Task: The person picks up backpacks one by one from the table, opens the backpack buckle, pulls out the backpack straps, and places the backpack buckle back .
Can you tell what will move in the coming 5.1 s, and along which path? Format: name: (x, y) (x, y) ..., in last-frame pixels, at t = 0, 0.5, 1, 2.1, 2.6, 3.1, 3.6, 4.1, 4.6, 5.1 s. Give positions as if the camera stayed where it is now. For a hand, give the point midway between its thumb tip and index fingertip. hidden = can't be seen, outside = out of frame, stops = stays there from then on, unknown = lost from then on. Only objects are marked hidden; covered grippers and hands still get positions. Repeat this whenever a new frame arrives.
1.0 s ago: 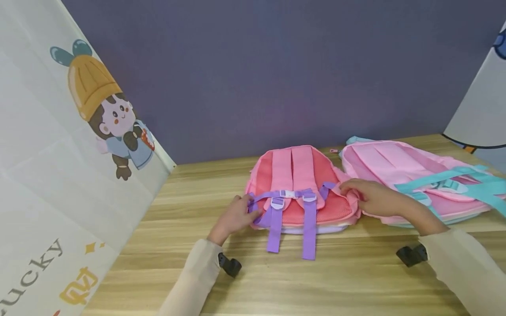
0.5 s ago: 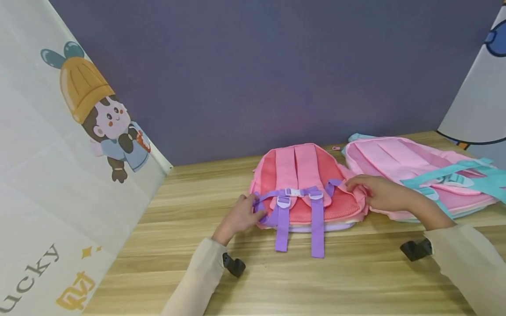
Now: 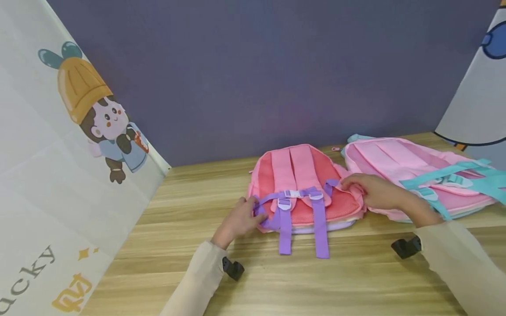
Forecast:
left hand: (265, 212) (264, 203) (286, 187) (291, 193) (293, 196) stops
right hand: (352, 195) (343, 187) (307, 184) (299, 195) (297, 197) stops

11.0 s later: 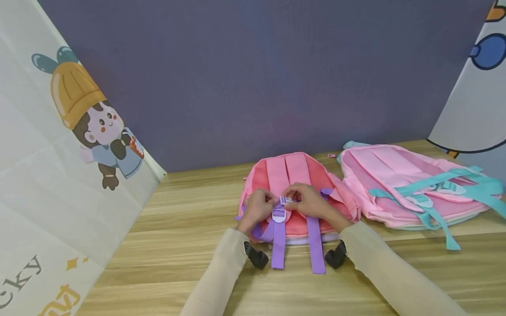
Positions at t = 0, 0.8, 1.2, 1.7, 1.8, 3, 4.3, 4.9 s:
left hand: (280, 201) (282, 204) (282, 202) (282, 204) (282, 206) (282, 203) (288, 204) (290, 205)

